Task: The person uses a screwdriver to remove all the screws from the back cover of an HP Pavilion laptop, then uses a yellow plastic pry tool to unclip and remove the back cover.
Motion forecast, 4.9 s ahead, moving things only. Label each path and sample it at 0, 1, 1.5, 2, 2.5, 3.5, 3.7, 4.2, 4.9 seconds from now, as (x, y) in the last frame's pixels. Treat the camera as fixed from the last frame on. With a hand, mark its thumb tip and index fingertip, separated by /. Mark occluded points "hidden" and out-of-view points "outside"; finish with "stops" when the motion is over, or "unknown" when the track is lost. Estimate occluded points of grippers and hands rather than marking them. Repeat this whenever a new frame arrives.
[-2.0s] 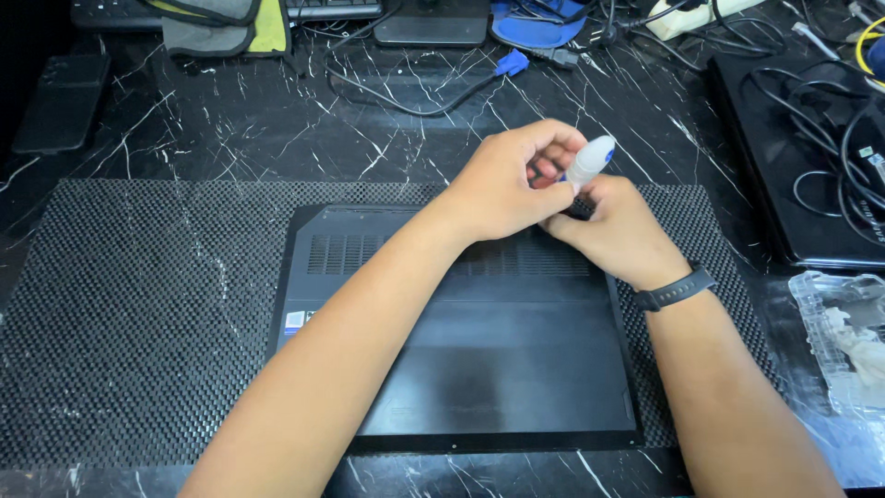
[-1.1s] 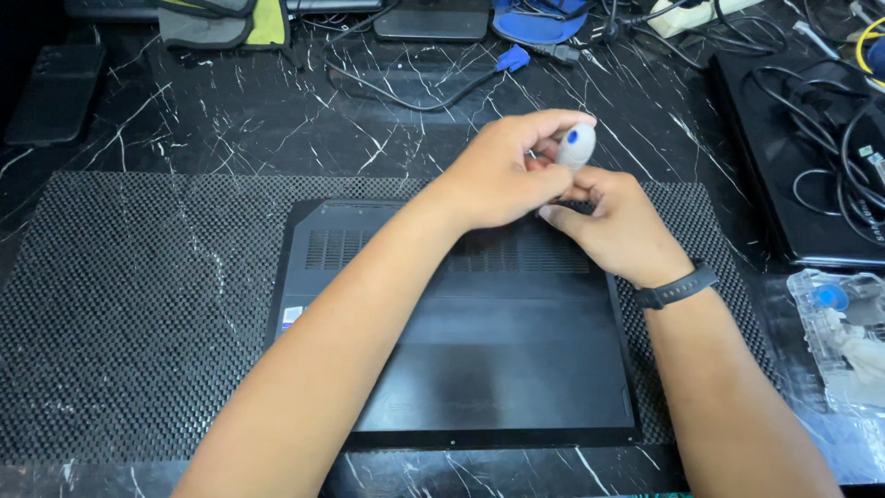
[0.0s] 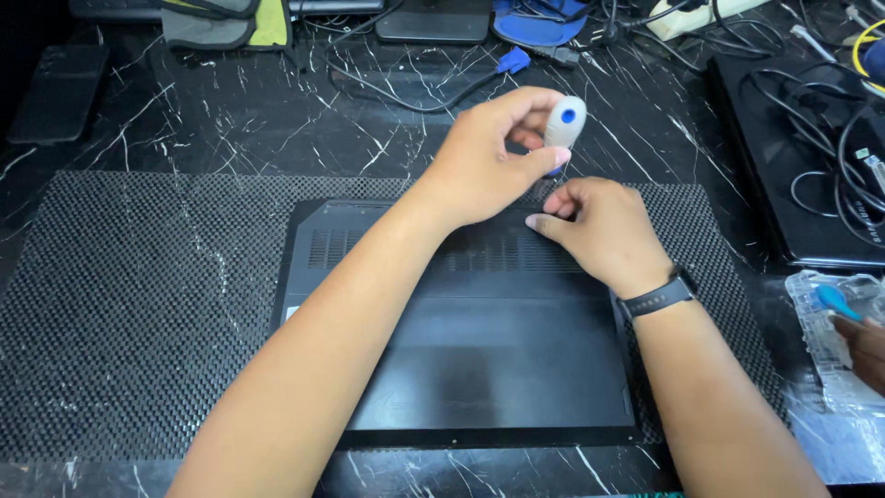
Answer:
white and blue screwdriver: (561, 134) (408, 150) (462, 215) (478, 216) (477, 216) (560, 202) hidden hidden hidden
crumpled white tissue: (871, 366) (871, 366) (871, 366) (871, 366) (871, 366) (871, 366) (871, 366) outside outside
left hand: (563, 166)/(572, 117) (382, 182)/(369, 122) (416, 236)/(438, 175) (437, 239)/(465, 203) (456, 256)/(458, 196) (742, 307)/(757, 299) (823, 323)/(826, 321) (857, 321)/(870, 314) (836, 379)/(843, 349)
right hand: (534, 228)/(550, 227) outside outside (853, 373)/(854, 358) (873, 379)/(859, 344) outside/(839, 350) outside/(835, 380) outside outside

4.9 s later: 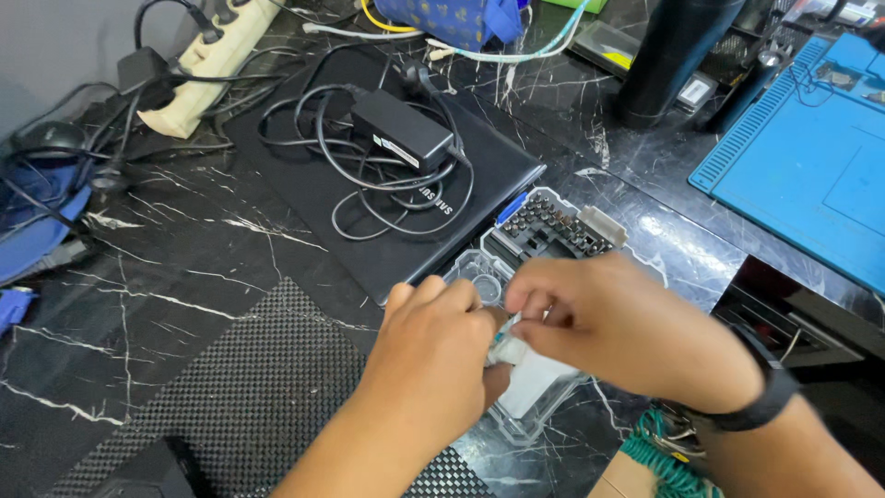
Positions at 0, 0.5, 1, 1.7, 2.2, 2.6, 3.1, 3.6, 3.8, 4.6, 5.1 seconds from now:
crumpled white tissue: (512, 346) (535, 309) (484, 261) (364, 307) (375, 309) (378, 312) (388, 326) (341, 418) (349, 409) stops
teal plastic spatula: (476, 326) (476, 326) (476, 326) (476, 326) (476, 326) (476, 326) (476, 326) (476, 326) (476, 326) (363, 328) (271, 330)
small clear jar of grey paste: (485, 289) (485, 289) (485, 289) (485, 289) (485, 289) (485, 289) (485, 289) (485, 289) (485, 289) (590, 316) (425, 331)
small jar of blue paste: (449, 306) (449, 306) (449, 306) hidden hidden (469, 280) (472, 263) (472, 263) (472, 263) (472, 263) (475, 273)
left hand: (506, 382)/(494, 341) (471, 321)/(458, 341) (415, 283)/(426, 290) (301, 313)/(301, 293) (318, 307)/(317, 288) (306, 322)/(315, 299) (327, 329)/(333, 306) (311, 451)/(347, 369) (327, 446)/(358, 376) (495, 349)/(474, 352) (258, 334)/(291, 354)
right hand: (524, 338)/(518, 327) (603, 354)/(586, 347) (605, 363)/(587, 357) (459, 343)/(443, 318) (460, 315)/(444, 309) (473, 303)/(454, 288) (545, 319)/(529, 288) (537, 316)/(524, 284) (512, 366)/(494, 301) (574, 363)/(586, 323) (438, 368)/(429, 331)

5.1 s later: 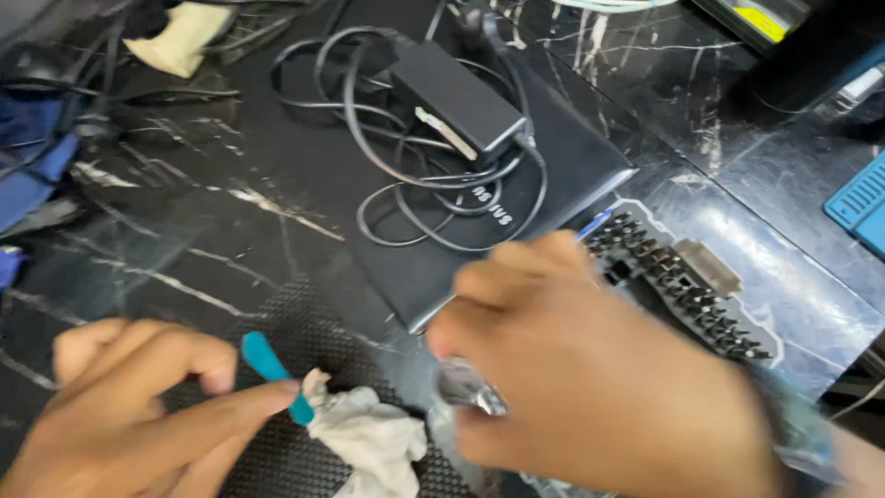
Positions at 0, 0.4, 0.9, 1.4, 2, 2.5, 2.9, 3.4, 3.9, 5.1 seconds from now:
teal plastic spatula: (274, 375) (329, 363) (329, 356) (294, 351) (383, 344) (498, 409) (507, 359) (410, 239) (345, 277) hidden
small clear jar of grey paste: (460, 382) (387, 380) (387, 380) (387, 380) (387, 380) (387, 380) (387, 380) (387, 380) (387, 380) hidden
small jar of blue paste: (527, 307) (526, 309) (526, 311) (490, 272) (410, 268) (410, 268) (410, 268) (410, 268) (410, 268) hidden
left hand: (258, 378)/(296, 407) (319, 385)/(340, 396) (323, 381)/(343, 390) (291, 376)/(306, 388) (358, 364)/(377, 384) (432, 407)/(441, 453) (426, 384)/(428, 454) (102, 488)/(94, 493) outside outside
right hand: (471, 427)/(464, 374) (435, 415)/(405, 339) (535, 362)/(545, 308) (501, 323)/(488, 269) (582, 325)/(600, 358) (602, 423)/(629, 432) (541, 412)/(520, 363) (440, 296)/(442, 288) (345, 300)/(350, 274) outside

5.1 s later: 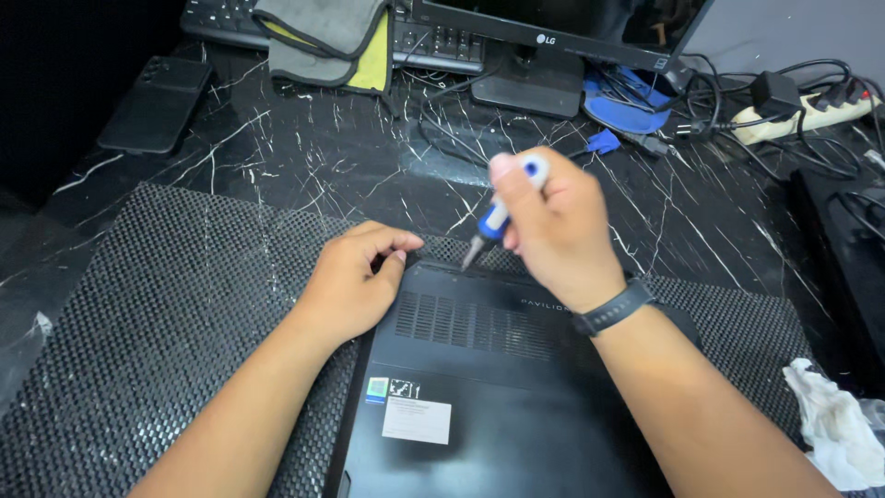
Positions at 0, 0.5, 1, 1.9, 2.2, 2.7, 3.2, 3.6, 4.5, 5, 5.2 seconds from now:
white and blue screwdriver: (503, 208) (481, 223) (479, 227) (472, 239) (474, 246) (460, 226) (465, 228) (468, 223) (474, 230) (472, 236) (477, 230)
left hand: (400, 260)/(423, 252) (400, 263)/(423, 255) (400, 263)/(425, 256) (475, 282)/(480, 276) (477, 282)/(485, 276) (487, 290)/(468, 255) (492, 283)/(468, 257) (504, 285)/(467, 250) (481, 276)/(466, 266) (482, 278)/(461, 274) (496, 285)/(476, 266)
right hand: (505, 170)/(501, 200) (459, 197)/(470, 224) (455, 204)/(467, 228) (461, 239)/(478, 245) (484, 254)/(491, 266) (461, 253)/(495, 273) (459, 259)/(482, 260) (464, 236)/(497, 256) (458, 264)/(452, 243) (478, 239)/(457, 238) (468, 243)/(467, 230)

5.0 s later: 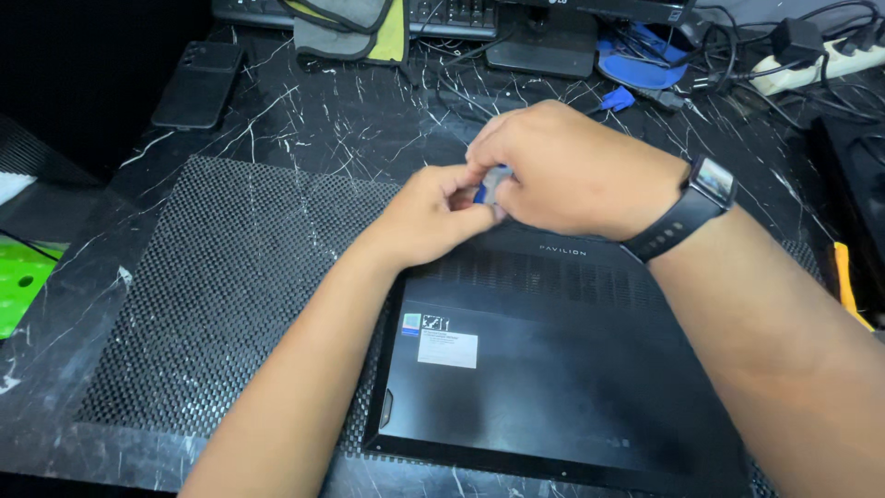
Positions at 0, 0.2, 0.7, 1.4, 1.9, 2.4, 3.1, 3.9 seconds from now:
white and blue screwdriver: (491, 187) (496, 181) (490, 172) (487, 181) (499, 158) (494, 171) (487, 167) (559, 146)
left hand: (501, 223)/(482, 220) (514, 228)/(495, 211) (511, 227)/(483, 213) (500, 221)/(482, 220) (507, 222)/(496, 201) (503, 229)/(486, 210) (496, 222)/(487, 207) (462, 233)/(470, 246)
right hand: (496, 180)/(477, 184) (487, 186)/(486, 177) (478, 179)/(481, 169) (500, 179)/(467, 171) (479, 192)/(491, 144) (464, 193)/(455, 139) (468, 198)/(463, 141) (559, 168)/(546, 85)

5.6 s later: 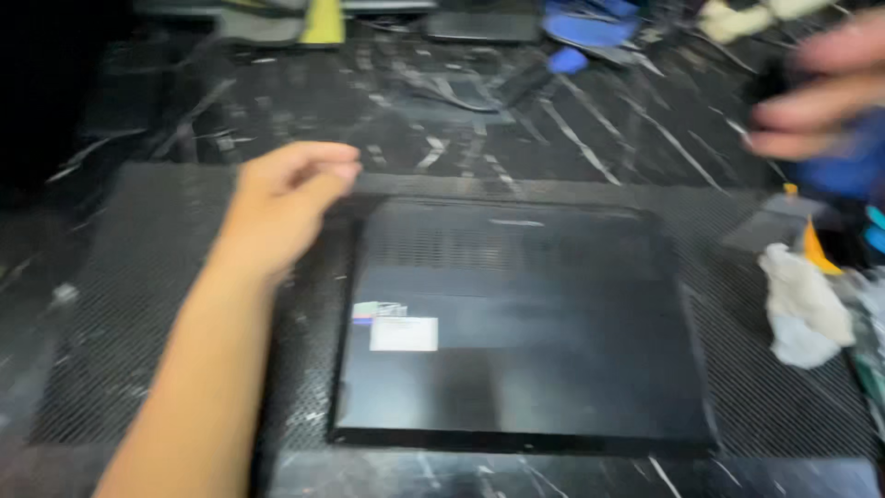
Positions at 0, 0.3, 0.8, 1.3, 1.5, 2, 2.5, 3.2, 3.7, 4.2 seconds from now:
white and blue screwdriver: hidden (335, 98) (312, 130) (312, 137) (309, 141) (299, 151) (308, 164) (312, 131) (306, 150) (315, 133)
left hand: (350, 182)/(355, 162) (324, 195)/(337, 173) (322, 191)/(335, 171) (333, 196)/(341, 192) (337, 199)/(341, 187) (332, 186)/(318, 201) (345, 190)/(303, 184) (354, 196)/(317, 185) (342, 179)/(323, 189) (346, 185)/(300, 177)
right hand: outside/(816, 65) (316, 79)/(321, 68) (292, 135)/(295, 123) (294, 144)/(293, 133) (296, 154)/(289, 138) (316, 171)/(238, 144) (334, 157)/(325, 149) (257, 157)/(283, 101) (317, 158)/(284, 160) (295, 135)/(330, 115)

